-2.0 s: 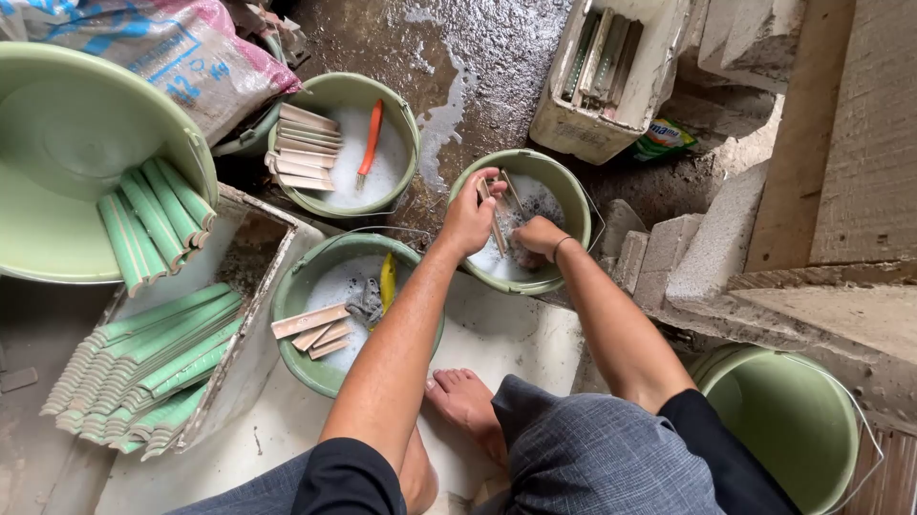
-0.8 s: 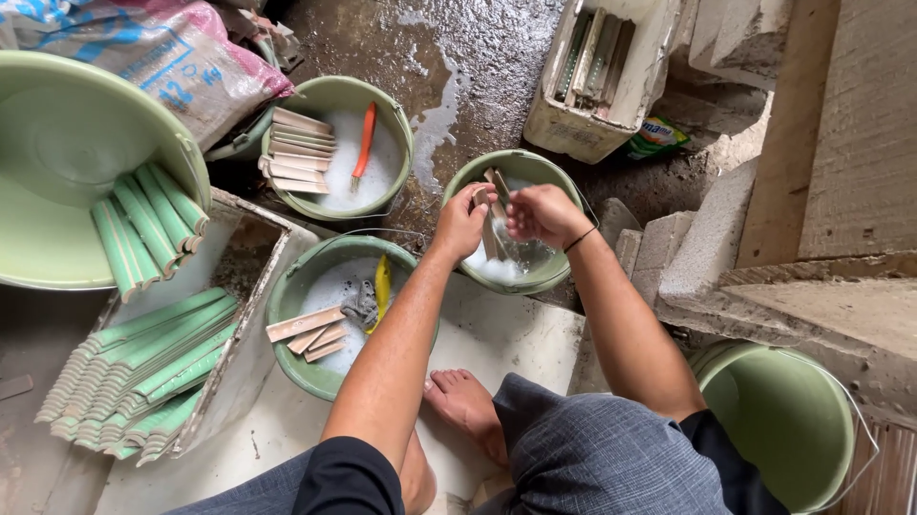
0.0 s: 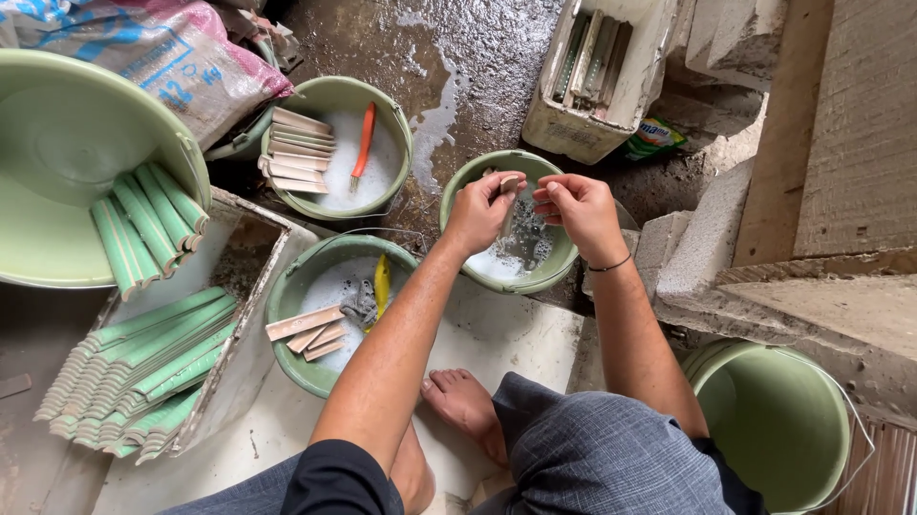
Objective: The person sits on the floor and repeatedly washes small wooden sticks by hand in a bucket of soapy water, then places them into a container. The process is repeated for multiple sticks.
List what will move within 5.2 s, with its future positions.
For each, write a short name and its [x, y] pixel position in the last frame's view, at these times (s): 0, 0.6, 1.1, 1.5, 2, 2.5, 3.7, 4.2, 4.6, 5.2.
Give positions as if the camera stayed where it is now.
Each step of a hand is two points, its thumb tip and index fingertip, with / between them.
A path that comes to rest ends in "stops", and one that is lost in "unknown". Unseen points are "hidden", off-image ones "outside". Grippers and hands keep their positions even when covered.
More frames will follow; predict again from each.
green and tan stick: [506, 212] [524, 195] [534, 211] [515, 211] [94, 160] [66, 255] [116, 230] [121, 248] [121, 248] hidden
green and tan stick: hidden hidden hidden hidden hidden hidden [498, 198] [517, 205] [490, 210] [506, 254]
left hand: [511, 193]/[526, 175] [532, 174]/[549, 157] [532, 198]/[544, 190] [515, 190]/[525, 174] [8, 102]/[20, 106] [80, 255]/[75, 242] [176, 231]/[133, 210] [462, 253]/[469, 204] [494, 201]/[490, 197] [496, 214]/[500, 218]
right hand: [550, 186]/[539, 182] [540, 204]/[534, 201] [532, 212]/[532, 204] [516, 232]/[517, 204] [507, 229]/[505, 219] [507, 236]/[505, 229] [502, 227]/[501, 225] [517, 210]/[524, 197] [503, 234]/[506, 233] [499, 210]/[493, 224]

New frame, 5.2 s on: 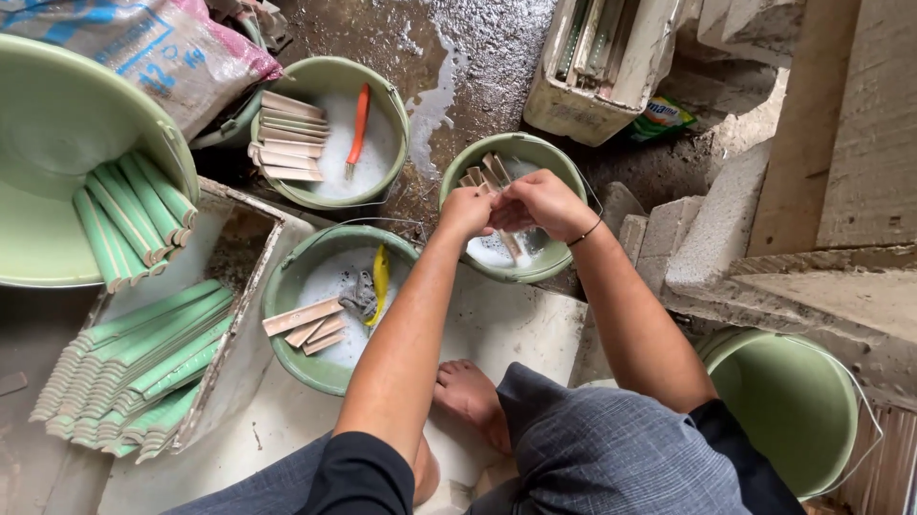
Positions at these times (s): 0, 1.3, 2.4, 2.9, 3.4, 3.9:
green and tan stick: [507, 239] [493, 213] [484, 213] [503, 230] [488, 215] [500, 220]
left hand: [497, 197]/[501, 201] [493, 178]/[492, 190] [493, 179]/[481, 169] [516, 212]/[524, 185] [489, 194]/[473, 149] [500, 203]/[509, 186]
right hand: [500, 193]/[493, 208] [519, 222]/[525, 222] [505, 225]/[508, 236] [507, 165]/[496, 173] [505, 225]/[510, 242] [505, 178]/[494, 181]

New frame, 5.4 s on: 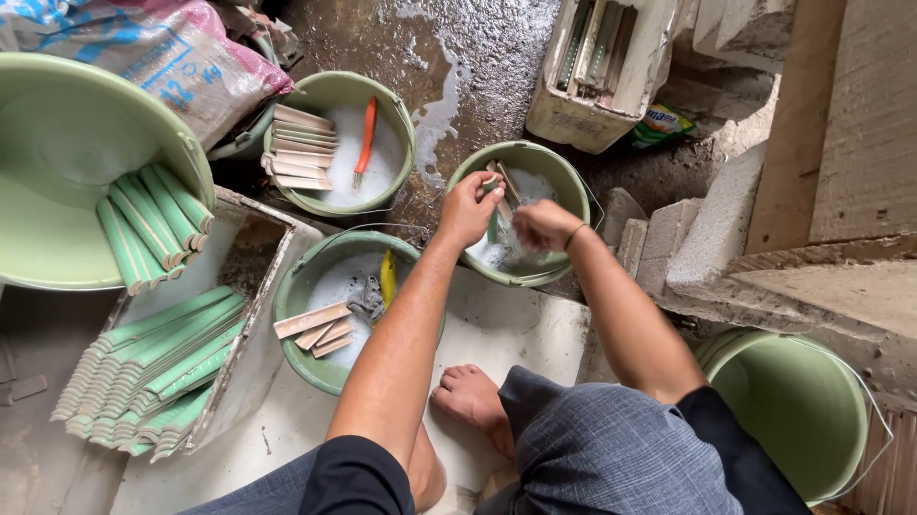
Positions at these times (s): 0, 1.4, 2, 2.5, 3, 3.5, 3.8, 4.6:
green and tan stick: [493, 215] [564, 146] [536, 182] [510, 163] [171, 168] [62, 240] [94, 246] [105, 241]
left hand: [499, 191]/[501, 173] [576, 149]/[587, 133] [547, 181]/[552, 169] [516, 168]/[527, 138] [102, 140]/[85, 146] [48, 256]/[21, 275] [138, 261]/[123, 251] [145, 265]/[130, 281]
right hand: [515, 217]/[518, 234] [534, 217]/[529, 209] [533, 219]/[528, 210] [525, 223]/[518, 216] [516, 220]/[512, 216] [511, 228]/[509, 223] [504, 228]/[503, 223] [499, 221]/[502, 207]

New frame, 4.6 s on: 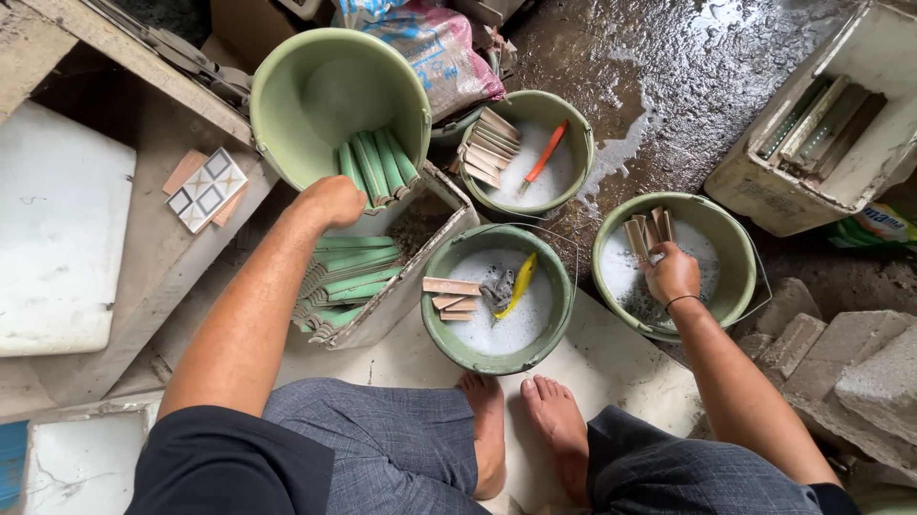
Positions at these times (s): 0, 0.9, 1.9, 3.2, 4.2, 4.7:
green and tan stick: [639, 243] [676, 250] [627, 255] [654, 258] [656, 250] [644, 262]
left hand: [365, 197]/[348, 206] [481, 202]/[498, 187] [644, 240]/[639, 243] [667, 253]/[675, 242] [665, 263]/[668, 246] [647, 244]/[661, 220]
right hand: [643, 264]/[651, 253] [684, 247]/[689, 234] [659, 249]/[655, 258] [699, 225]/[683, 228] [701, 224]/[682, 225] [657, 267]/[655, 280]

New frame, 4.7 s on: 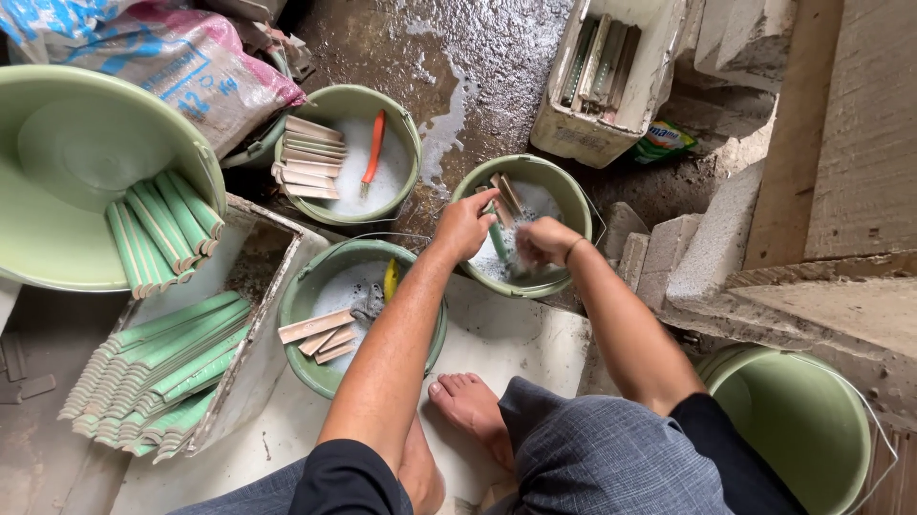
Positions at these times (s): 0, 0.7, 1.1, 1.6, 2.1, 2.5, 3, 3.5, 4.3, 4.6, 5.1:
green and tan stick: [499, 240] [494, 233] [494, 235] [505, 232] [491, 231] [505, 240] [498, 209] [504, 240] [496, 230] [503, 237] [520, 217]
left hand: [496, 223]/[500, 195] [497, 216]/[503, 197] [494, 218]/[500, 199] [508, 210]/[510, 196] [494, 206]/[498, 194] [514, 214]/[520, 198] [512, 200]/[506, 176] [511, 220]/[522, 199] [495, 209]/[509, 192] [503, 218]/[514, 206] [524, 214]/[537, 200]
right hand: [515, 235]/[518, 247] [520, 231]/[530, 234] [513, 208]/[512, 220] [532, 206]/[525, 218] [520, 217]/[523, 226] [533, 180]/[520, 183] [514, 247]/[514, 261] [514, 196]/[501, 191] [510, 242]/[516, 255] [514, 197]/[509, 211] [552, 178]/[540, 178]

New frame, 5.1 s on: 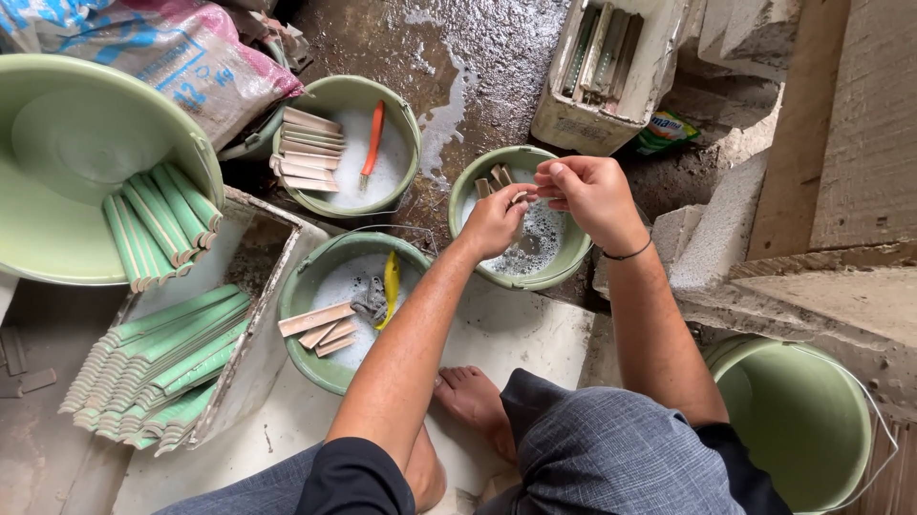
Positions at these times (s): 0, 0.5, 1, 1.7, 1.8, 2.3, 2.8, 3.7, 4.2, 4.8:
green and tan stick: [520, 207] [529, 189] [552, 195] [505, 191] [504, 196] [241, 219] [109, 249] [101, 250] hidden hidden
green and tan stick: hidden hidden hidden hidden hidden [505, 190] [505, 190] [505, 190] [504, 190] [497, 221]
left hand: [524, 205]/[538, 190] [527, 190]/[545, 173] [556, 180]/[585, 157] [485, 166]/[502, 153] [478, 175]/[491, 165] [195, 202]/[214, 178] [108, 252]/[101, 226] [172, 270]/[114, 224] [380, 298]/[409, 275] [500, 191]/[501, 173]
right hand: [553, 167]/[540, 168] [561, 174]/[549, 174] [562, 192]/[555, 190] [526, 226]/[521, 223] [527, 223]/[522, 220] [537, 207]/[532, 223] [524, 225]/[519, 225] [515, 229]/[512, 228] [511, 220]/[516, 192] [503, 228]/[491, 214]

